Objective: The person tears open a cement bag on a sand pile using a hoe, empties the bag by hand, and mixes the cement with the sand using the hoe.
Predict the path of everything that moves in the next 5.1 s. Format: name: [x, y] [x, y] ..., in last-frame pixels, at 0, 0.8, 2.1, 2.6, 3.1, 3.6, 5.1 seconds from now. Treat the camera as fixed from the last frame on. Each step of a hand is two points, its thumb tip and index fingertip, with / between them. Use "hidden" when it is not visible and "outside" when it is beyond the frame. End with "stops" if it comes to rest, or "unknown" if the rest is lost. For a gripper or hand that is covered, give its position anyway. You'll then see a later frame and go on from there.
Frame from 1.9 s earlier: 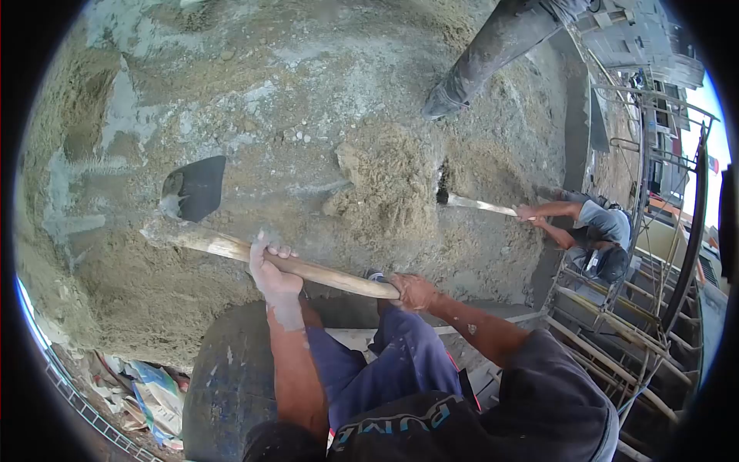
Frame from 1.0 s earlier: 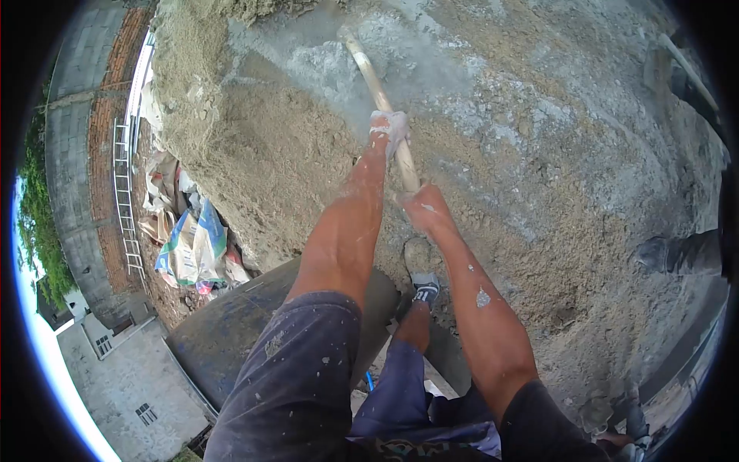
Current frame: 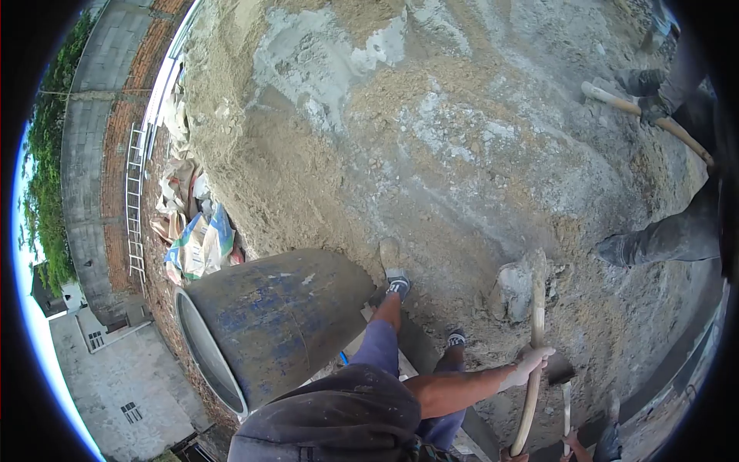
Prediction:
wooden-handled hoe: [538, 323] [238, 86] [507, 296] [399, 204] [285, 73] [344, 134] [217, 65]
left hand: [553, 350]/[548, 353] [259, 90]/[250, 96] [529, 300]/[525, 306] [427, 210]/[425, 217] [304, 79]/[295, 86] [363, 152]/[363, 156] [244, 64]/[244, 61]
right hand: [507, 447]/[512, 441] [284, 156]/[296, 147] [554, 418]/[564, 407] [479, 337]/[489, 324] [318, 140]/[331, 131] [357, 202]/[369, 208] [330, 198]/[339, 170]

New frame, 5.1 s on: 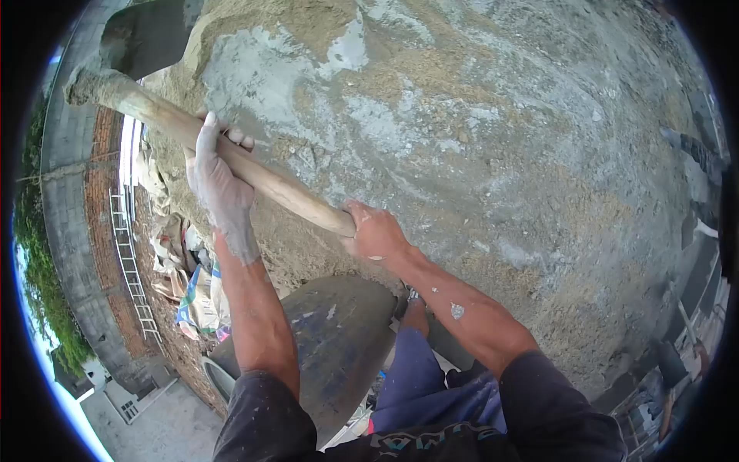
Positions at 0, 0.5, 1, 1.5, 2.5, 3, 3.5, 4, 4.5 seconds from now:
wooden-handled hoe: [179, 125] [326, 137] [398, 199] [581, 271] [224, 123] [314, 169] [453, 211] [581, 284] [203, 52]
left hand: [211, 119]/[209, 113] [348, 149]/[351, 155] [419, 207]/[420, 209] [598, 284]/[593, 288] [239, 122]/[228, 130] [337, 184]/[338, 184] [474, 205]/[469, 208] [602, 305]/[596, 309] [218, 42]/[213, 52]
right hand: [343, 238]/[344, 204] [356, 198]/[368, 194] [433, 257]/[447, 257] [577, 400]/[583, 393] [269, 187]/[282, 181] [344, 232]/[355, 238] [515, 296]/[524, 298] [566, 407]/[576, 397] [292, 163]/[311, 138]

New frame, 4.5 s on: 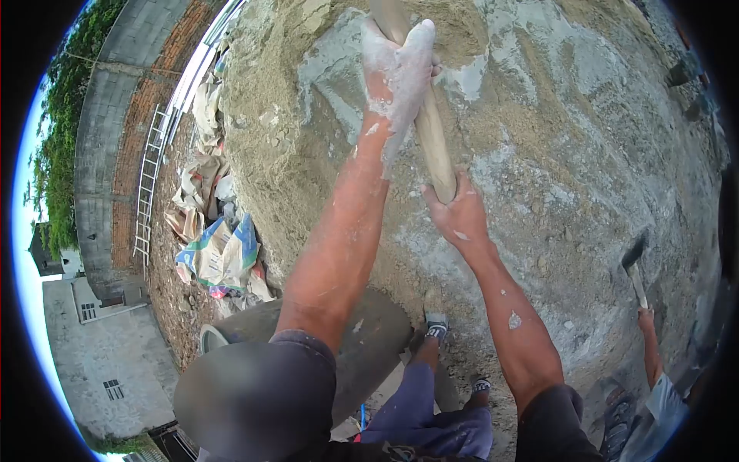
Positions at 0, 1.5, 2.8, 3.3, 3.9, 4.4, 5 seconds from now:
wooden-handled hoe: [393, 23] [582, 329] [441, 88] [481, 177] [573, 317] [566, 305] [365, 35]
left hand: [435, 28]/[411, 31] [589, 329]/[582, 331] [448, 109]/[444, 114] [489, 216]/[481, 218] [580, 318]/[574, 317] [586, 343]/[579, 348] [380, 41]/[361, 40]
right hand: [426, 188]/[448, 170] [575, 435]/[576, 431] [436, 158]/[442, 162] [474, 249]/[478, 260] [584, 404]/[582, 407] [523, 422]/[537, 410] [370, 104]/[382, 100]

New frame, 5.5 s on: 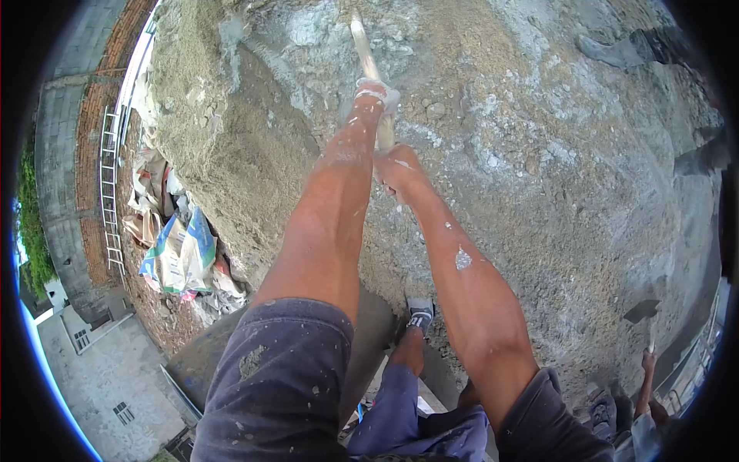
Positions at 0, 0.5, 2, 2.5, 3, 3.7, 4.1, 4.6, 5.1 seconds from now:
wooden-handled hoe: [368, 65] [471, 196] outside [417, 66] [477, 196] [599, 352] [569, 156] [478, 98] [529, 225]
left hand: [390, 98]/[382, 106] [473, 221]/[471, 224] outside [434, 108]/[418, 108] [487, 239]/[473, 239] [609, 369]/[602, 374] [632, 215]/[616, 227] [477, 129]/[469, 122] [511, 251]/[508, 248]
right hand: [371, 154]/[376, 167] [485, 293]/[489, 303] outside [422, 149]/[428, 164] [481, 290]/[486, 299] [552, 450]/[560, 445] [525, 358]/[535, 331] [474, 167]/[479, 179] [540, 318]/[541, 323]

